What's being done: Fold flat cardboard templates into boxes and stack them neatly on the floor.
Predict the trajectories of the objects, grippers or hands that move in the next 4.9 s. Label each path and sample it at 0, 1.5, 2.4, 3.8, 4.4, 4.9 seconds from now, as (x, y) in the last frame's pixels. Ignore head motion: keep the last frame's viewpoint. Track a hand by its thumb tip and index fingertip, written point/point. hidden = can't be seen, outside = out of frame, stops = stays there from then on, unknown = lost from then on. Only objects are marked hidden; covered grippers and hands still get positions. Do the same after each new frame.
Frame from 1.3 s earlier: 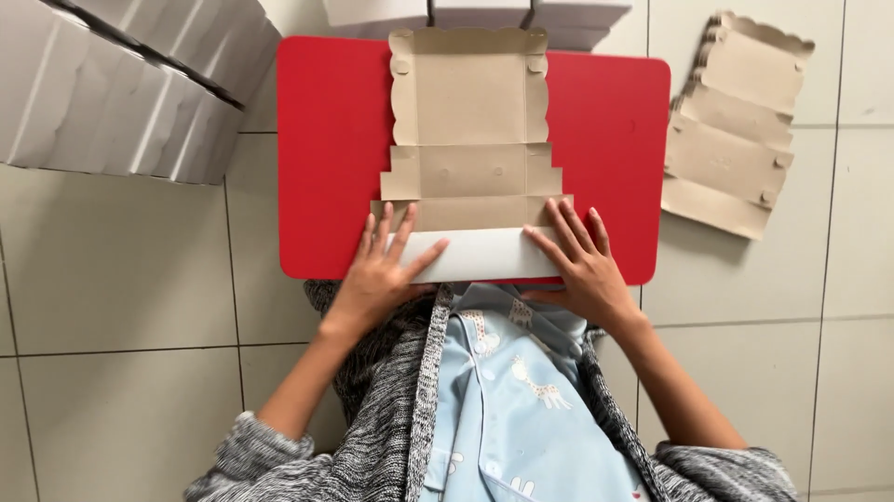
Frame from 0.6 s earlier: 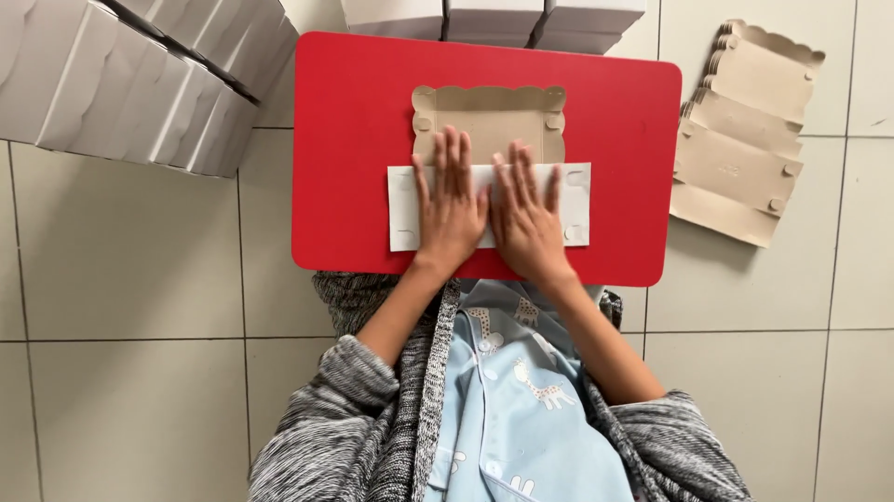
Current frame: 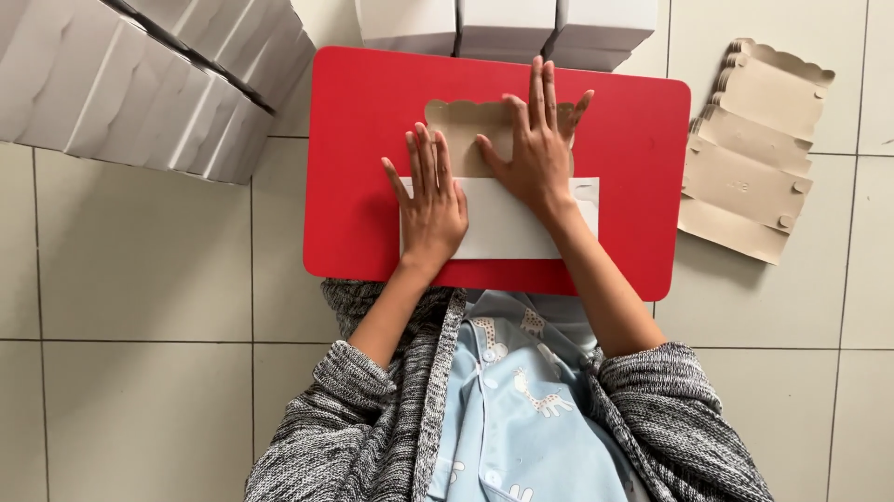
white and brown cardboard box template: (500, 188) (537, 159) (474, 168) (520, 160) (503, 171) (482, 183)
left hand: (455, 182)/(438, 136) (471, 129)/(482, 111) (540, 230)/(545, 222) (492, 240)/(501, 252) (513, 241)/(520, 203) (517, 270)/(529, 236)
right hand: (477, 132)/(504, 102) (613, 156)/(636, 151) (566, 233)/(571, 238) (665, 120)/(701, 42) (548, 220)/(558, 215) (549, 225)/(560, 241)

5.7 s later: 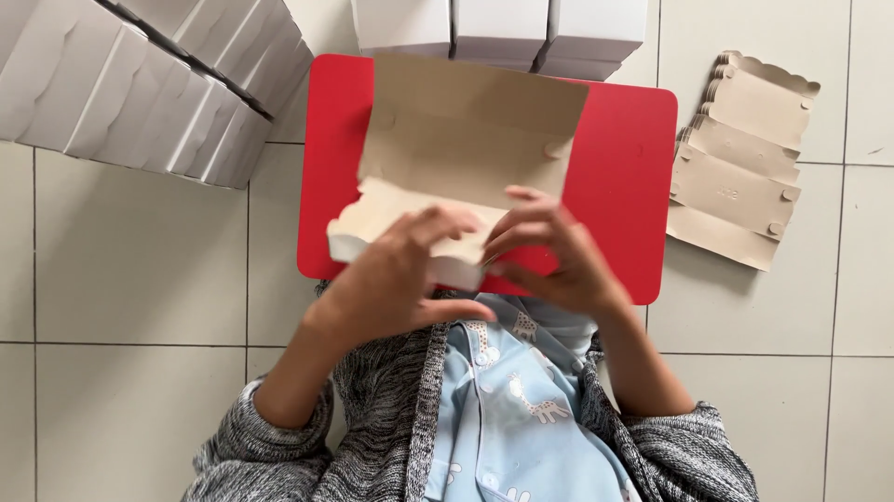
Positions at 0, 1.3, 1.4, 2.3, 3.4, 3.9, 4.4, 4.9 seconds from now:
white and brown cardboard box template: (458, 170) (425, 158) (406, 174) (420, 174) (431, 172) (422, 167) (436, 172) (469, 162)
left hand: (490, 324)/(479, 234) (483, 222)/(484, 194) (486, 272)/(473, 216) (459, 230)/(454, 224) (497, 232)/(501, 212) (521, 242)/(501, 201) (513, 223)/(512, 215) (494, 255)/(494, 222)
right hand: (489, 266)/(487, 254) (521, 198)/(527, 215) (494, 245)/(510, 258) (502, 245)/(509, 247) (508, 220)/(518, 222) (504, 222)/(504, 213) (480, 249)/(556, 191) (516, 225)/(590, 171)

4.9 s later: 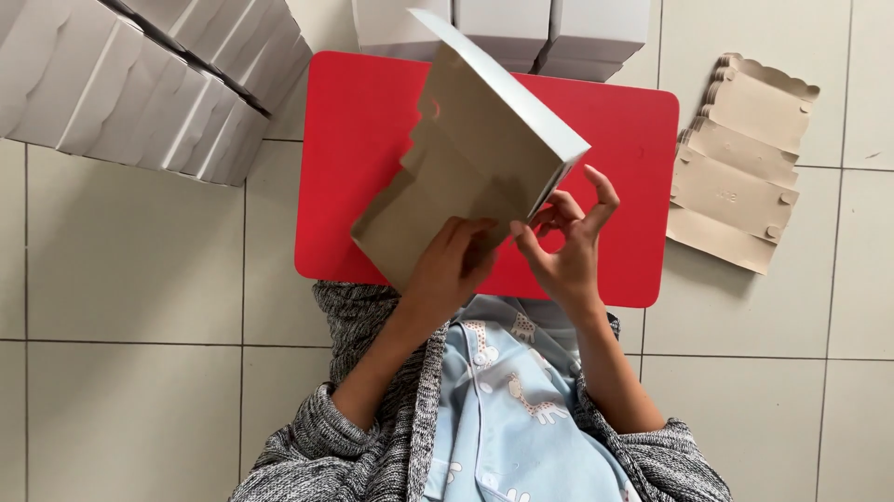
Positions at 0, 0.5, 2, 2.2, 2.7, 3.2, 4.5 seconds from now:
white and brown cardboard box template: (468, 160) (421, 198) (396, 156) (451, 183) (510, 226) (513, 223) (534, 215)
left hand: (493, 254)/(493, 221) (478, 227)/(467, 253) (477, 242)/(489, 221) (491, 228)/(504, 200) (502, 244)/(515, 224) (548, 312)/(551, 294) (500, 173)/(509, 190)
right hand: (516, 224)/(590, 170) (502, 237)/(510, 221) (578, 234)/(548, 167) (567, 196)/(525, 161) (619, 293)/(550, 171) (585, 251)/(582, 170) (602, 203)/(573, 203)

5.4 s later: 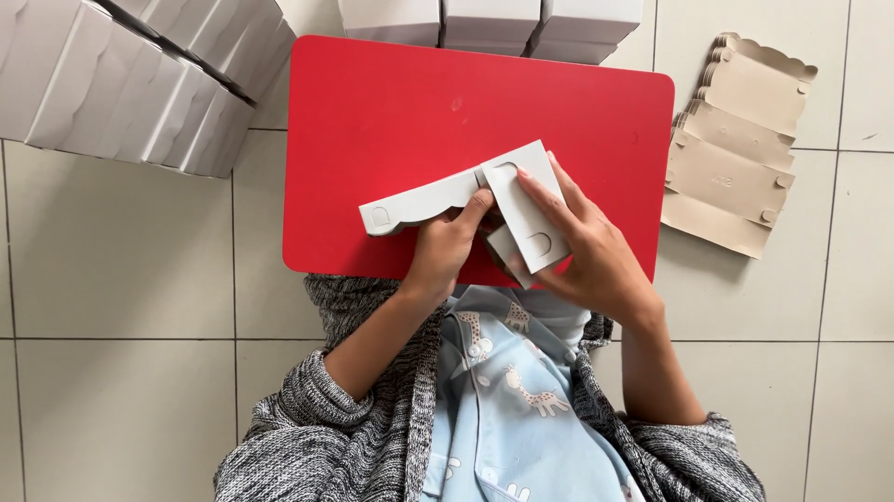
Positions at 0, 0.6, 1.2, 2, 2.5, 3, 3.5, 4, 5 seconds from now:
white and brown cardboard box template: (496, 206) (483, 219) (481, 220) (480, 221) (482, 215) (480, 215) (500, 203) (499, 205) (511, 198)
left hand: (491, 192)/(491, 195) (506, 210)/(520, 220) (509, 210)/(521, 215) (510, 209)/(511, 204) (501, 251)/(503, 247) (511, 243)/(513, 220) (530, 254)/(528, 214) (515, 246)/(517, 238) (530, 229)/(524, 223)
right hand: (521, 266)/(519, 179) (522, 203)/(527, 197) (529, 202)/(527, 203) (522, 206)/(522, 207) (517, 210)/(508, 198) (508, 222)/(502, 213) (514, 219)/(532, 172) (522, 243)/(545, 199) (552, 233)/(561, 241)

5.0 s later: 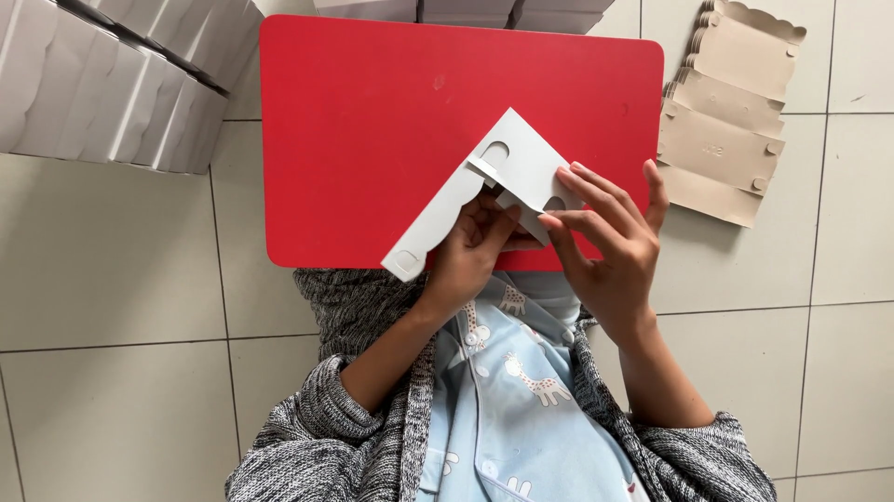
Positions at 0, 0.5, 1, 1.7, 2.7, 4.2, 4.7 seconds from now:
white and brown cardboard box template: (496, 181) (489, 175) (492, 167) (527, 250) (496, 196) outside outside
left hand: (517, 212)/(510, 206) (520, 213)/(516, 208) (525, 250)/(515, 197) (507, 244)/(483, 173) (519, 230)/(453, 125) outside outside
right hand: (539, 215)/(549, 223) (525, 217)/(539, 214) (539, 221)/(550, 187) (534, 197)/(550, 177) (531, 278)/(571, 157) outside outside

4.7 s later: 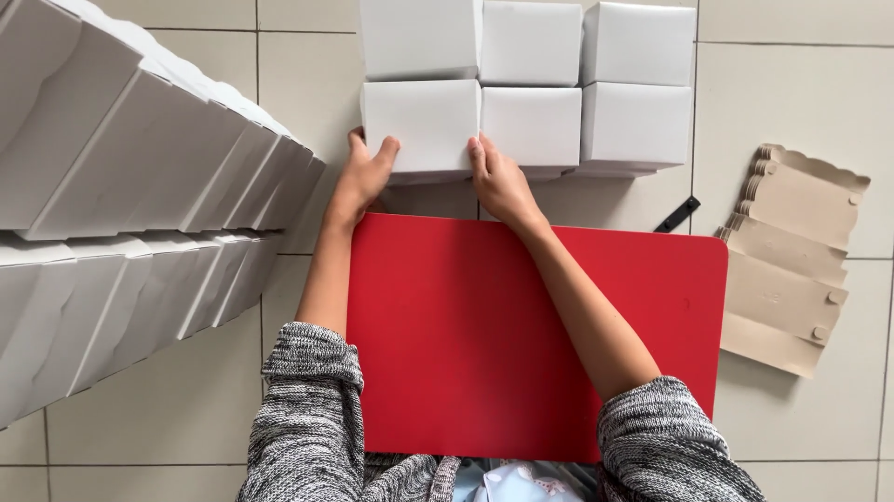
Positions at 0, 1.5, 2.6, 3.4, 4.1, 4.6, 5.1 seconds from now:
white and brown cardboard box template: (791, 259) (791, 259) (777, 274) (749, 288) (698, 314) (551, 328) (548, 317)
left hand: (402, 136)/(371, 128) (697, 324)/(721, 301) (722, 350)/(738, 341) (673, 356)/(691, 333) outside outside (522, 462)/(508, 389)
right hand: (468, 138)/(469, 134) (737, 360)/(741, 331) (741, 348)/(747, 331) unknown

